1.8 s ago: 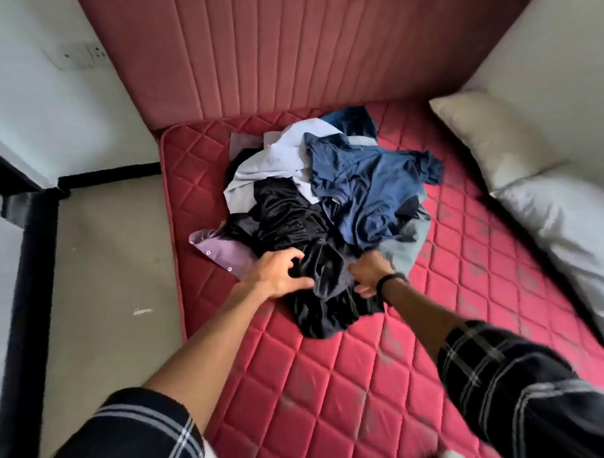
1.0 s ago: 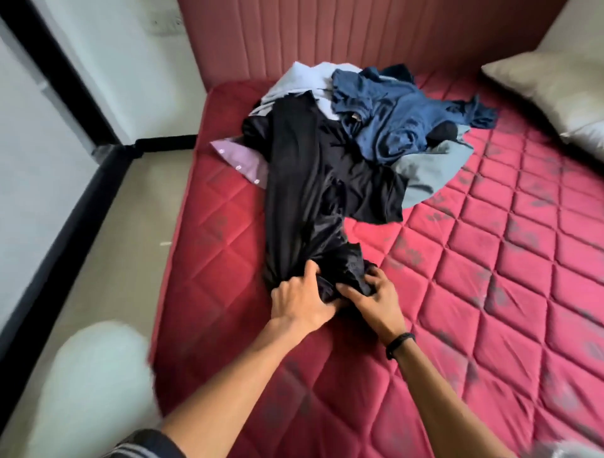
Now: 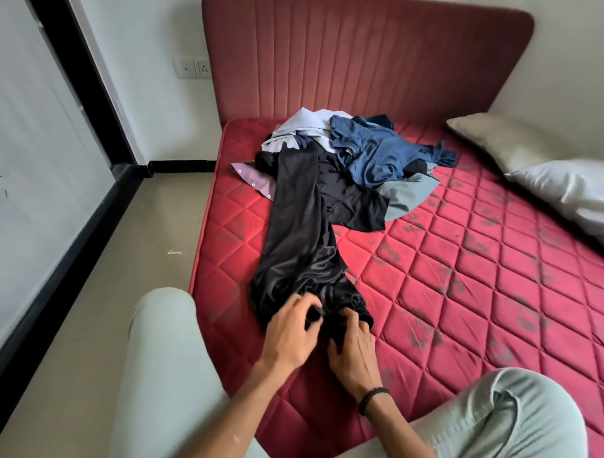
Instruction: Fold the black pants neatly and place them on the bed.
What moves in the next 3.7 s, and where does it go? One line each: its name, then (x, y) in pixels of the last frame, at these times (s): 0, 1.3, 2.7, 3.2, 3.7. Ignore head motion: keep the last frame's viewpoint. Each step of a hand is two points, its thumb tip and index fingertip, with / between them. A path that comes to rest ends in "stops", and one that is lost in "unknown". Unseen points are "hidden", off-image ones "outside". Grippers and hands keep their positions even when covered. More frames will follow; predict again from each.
black satin pants: (298, 250) (300, 253) (323, 240) (513, 20) outside
left hand: (319, 319)/(321, 302) (342, 320)/(334, 298) (395, 198)/(404, 199) outside outside
right hand: (333, 347)/(339, 315) (286, 358)/(294, 329) (413, 241)/(393, 236) outside unknown

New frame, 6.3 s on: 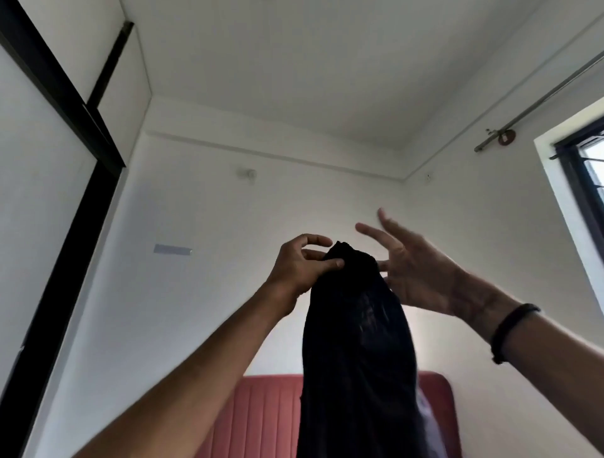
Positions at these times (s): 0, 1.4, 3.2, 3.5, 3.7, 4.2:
black satin pants: (359, 373) (358, 407) hidden outside outside outside
left hand: (344, 264)/(332, 246) (312, 299)/(304, 290) unknown
right hand: (365, 240)/(352, 233) (408, 291)/(405, 290) unknown

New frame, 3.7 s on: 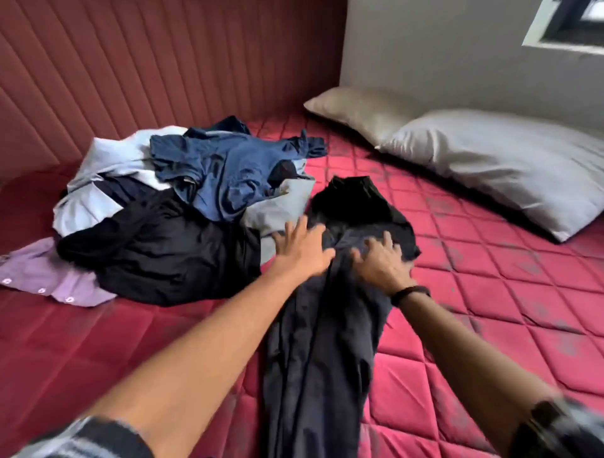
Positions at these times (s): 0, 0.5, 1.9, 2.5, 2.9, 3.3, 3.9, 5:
black satin pants: (330, 312) (317, 373) (236, 419) (230, 443) (217, 409) (189, 414) outside (270, 344)
left hand: (331, 252)/(321, 228) outside outside outside outside outside outside (191, 422)/(174, 382)
right hand: (352, 250)/(368, 245) outside/(346, 432) (242, 301)/(241, 296) outside outside outside outside outside/(210, 425)

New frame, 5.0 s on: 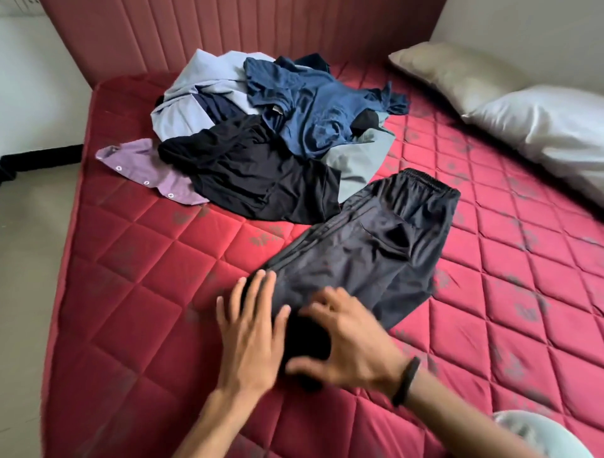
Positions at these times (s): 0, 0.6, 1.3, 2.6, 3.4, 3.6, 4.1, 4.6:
black satin pants: (363, 264) (261, 376) (245, 368) (247, 381) (187, 453) (202, 426) outside outside
left hand: (286, 310)/(271, 277) (171, 396)/(132, 391) (235, 409)/(215, 359) (253, 373)/(243, 332) outside/(176, 432) outside/(145, 452) (149, 415)/(143, 409) (160, 380)/(148, 355)
right hand: (289, 362)/(302, 316) outside (317, 271)/(327, 265) (322, 274)/(333, 255) (223, 401)/(214, 346) (231, 358)/(230, 312) (299, 392)/(342, 342) (312, 373)/(355, 403)

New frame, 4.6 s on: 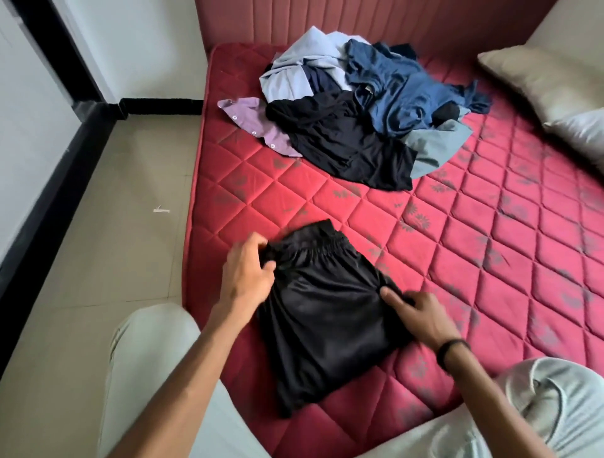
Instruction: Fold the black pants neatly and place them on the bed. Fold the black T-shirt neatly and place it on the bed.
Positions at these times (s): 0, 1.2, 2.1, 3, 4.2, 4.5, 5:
black satin pants: (326, 312) (368, 310) (518, 226) (525, 223) stops
black T-shirt: (340, 139) (340, 139) (340, 139) (352, 154) (360, 231) (333, 237) (340, 241)
left hand: (270, 266)/(263, 247) (356, 317)/(332, 297) (511, 182)/(507, 164) (373, 214)/(370, 221) (235, 195)/(239, 206) (184, 223)/(185, 226) (234, 251)/(200, 235)
right hand: (381, 287)/(410, 317) (393, 300)/(389, 297) (559, 238)/(570, 239) (427, 251)/(439, 263) (357, 319)/(360, 294) (388, 346)/(384, 330) (391, 368)/(376, 321)

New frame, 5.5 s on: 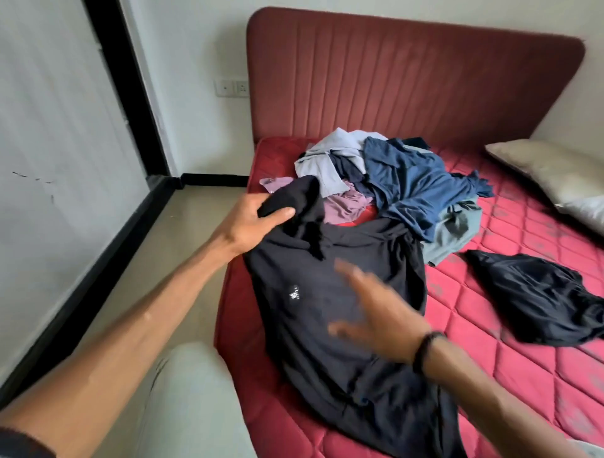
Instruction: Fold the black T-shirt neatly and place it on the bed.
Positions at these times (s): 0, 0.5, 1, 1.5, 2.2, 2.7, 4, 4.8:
black T-shirt: (340, 316) (342, 244) (365, 222) (455, 187) (486, 190) (415, 149) outside (451, 80)
left hand: (296, 211)/(286, 221) (339, 240)/(333, 217) (299, 156)/(300, 141) (497, 109)/(458, 51) (464, 104)/(460, 104) outside (449, 169)/(420, 190) outside
right hand: (330, 322)/(335, 254) (366, 64)/(376, 67) (413, 127)/(451, 118) (579, 32)/(527, 38) outside outside unknown

